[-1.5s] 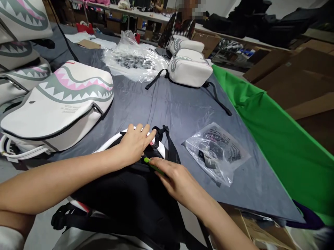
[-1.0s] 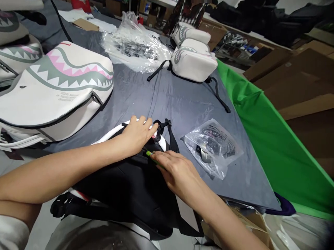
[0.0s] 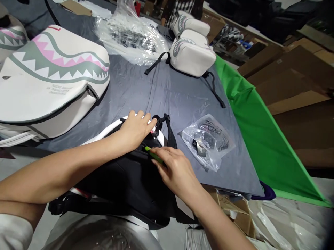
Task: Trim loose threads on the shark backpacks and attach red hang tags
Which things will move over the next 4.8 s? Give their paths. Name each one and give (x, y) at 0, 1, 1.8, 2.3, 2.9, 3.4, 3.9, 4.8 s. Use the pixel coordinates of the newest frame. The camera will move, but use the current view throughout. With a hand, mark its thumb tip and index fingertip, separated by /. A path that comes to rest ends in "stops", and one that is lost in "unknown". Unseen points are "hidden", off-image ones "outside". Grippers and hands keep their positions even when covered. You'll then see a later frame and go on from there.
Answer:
white shark backpack with black back: (130, 179) (128, 177) (132, 176) (133, 177) (135, 180) (141, 185) (142, 189) (138, 187)
green thread-trimming pen tool: (154, 155) (147, 151) (153, 153) (155, 154) (149, 153) (147, 154) (144, 156) (140, 151)
left hand: (142, 134)/(154, 120) (141, 132)/(153, 120) (141, 131)/(154, 120) (139, 132)/(154, 120) (140, 134)/(155, 120) (125, 144)/(150, 113) (123, 134)/(148, 114) (122, 135)/(137, 109)
right hand: (153, 159)/(147, 152) (150, 155)/(145, 149) (151, 154)/(146, 148) (151, 155)/(146, 149) (150, 155)/(146, 148) (147, 156)/(142, 149) (145, 158)/(139, 149) (140, 152)/(135, 145)

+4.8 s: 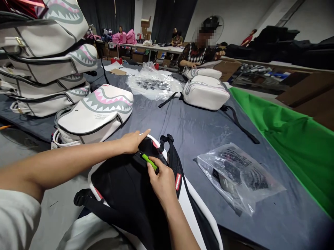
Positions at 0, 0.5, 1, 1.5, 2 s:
white shark backpack with black back: (146, 198) (142, 196) (138, 191) (137, 189) (135, 188)

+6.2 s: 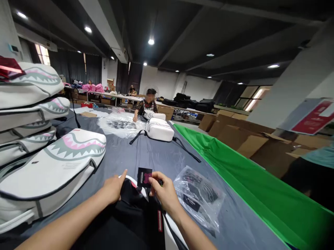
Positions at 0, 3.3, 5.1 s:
white shark backpack with black back: (133, 222) (177, 236) (161, 123)
left hand: (116, 199)/(126, 171) (152, 225)/(168, 195) unknown
right hand: (150, 175)/(150, 179) outside unknown

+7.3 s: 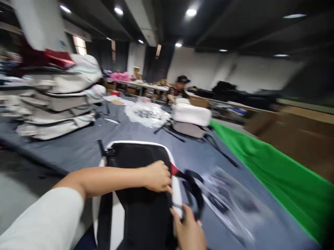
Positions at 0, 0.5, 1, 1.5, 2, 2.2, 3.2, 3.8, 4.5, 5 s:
white shark backpack with black back: (138, 201) (145, 175) (141, 197) (136, 193) (136, 187) (136, 187) (136, 191) (136, 196) (148, 233) (152, 238)
green thread-trimming pen tool: hidden hidden hidden (191, 205) (187, 201) (185, 200) (187, 200) (187, 197) outside (178, 229)
left hand: (175, 193)/(165, 181) (173, 201)/(175, 193) (174, 201)/(168, 191) (172, 187)/(167, 183) (166, 190)/(165, 187) (166, 190)/(165, 187) (165, 190)/(164, 186) (165, 192)/(164, 185) (179, 221)/(164, 204) (158, 184)/(171, 163)

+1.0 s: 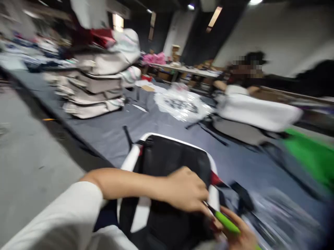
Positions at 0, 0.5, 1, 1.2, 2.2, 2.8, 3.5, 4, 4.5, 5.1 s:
white shark backpack with black back: (167, 194) (161, 187) (161, 181) (161, 181) (160, 185) (160, 189) outside (178, 242) (180, 238) (173, 225)
green thread-trimming pen tool: hidden (234, 227) (228, 219) (225, 216) (227, 217) (227, 214) hidden outside outside (205, 191)
left hand: (213, 216)/(203, 201) (206, 196)/(199, 188) (198, 196)/(196, 192) (197, 196)/(196, 192) (195, 195)/(195, 191) (195, 197)/(195, 190) outside/(211, 225) (192, 189)/(215, 171) (187, 198)/(225, 179) (189, 189)/(215, 173)

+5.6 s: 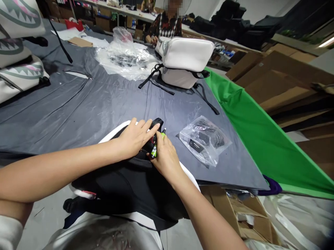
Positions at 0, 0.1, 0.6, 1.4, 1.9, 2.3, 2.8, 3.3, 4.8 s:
white shark backpack with black back: (133, 179) (133, 177) (135, 178) (131, 180) (132, 182) (133, 182) (131, 181) (134, 185) (142, 183)
green thread-trimming pen tool: (158, 144) (157, 145) (157, 144) (153, 157) (153, 158) (152, 159) (149, 159) (152, 159) (136, 150)
left hand: (142, 144)/(159, 125) (140, 143)/(158, 125) (141, 146)/(157, 121) (141, 142)/(153, 123) (141, 141)/(152, 123) (141, 142)/(152, 123) (140, 141)/(152, 122) (134, 146)/(151, 122) (120, 139)/(139, 115)
right hand: (153, 153)/(154, 132) (154, 154)/(154, 132) (152, 149)/(155, 131) (147, 158)/(143, 153) (146, 158)/(142, 154) (147, 159)/(141, 154) (146, 159)/(141, 154) (146, 159)/(143, 154) (132, 150)/(129, 144)

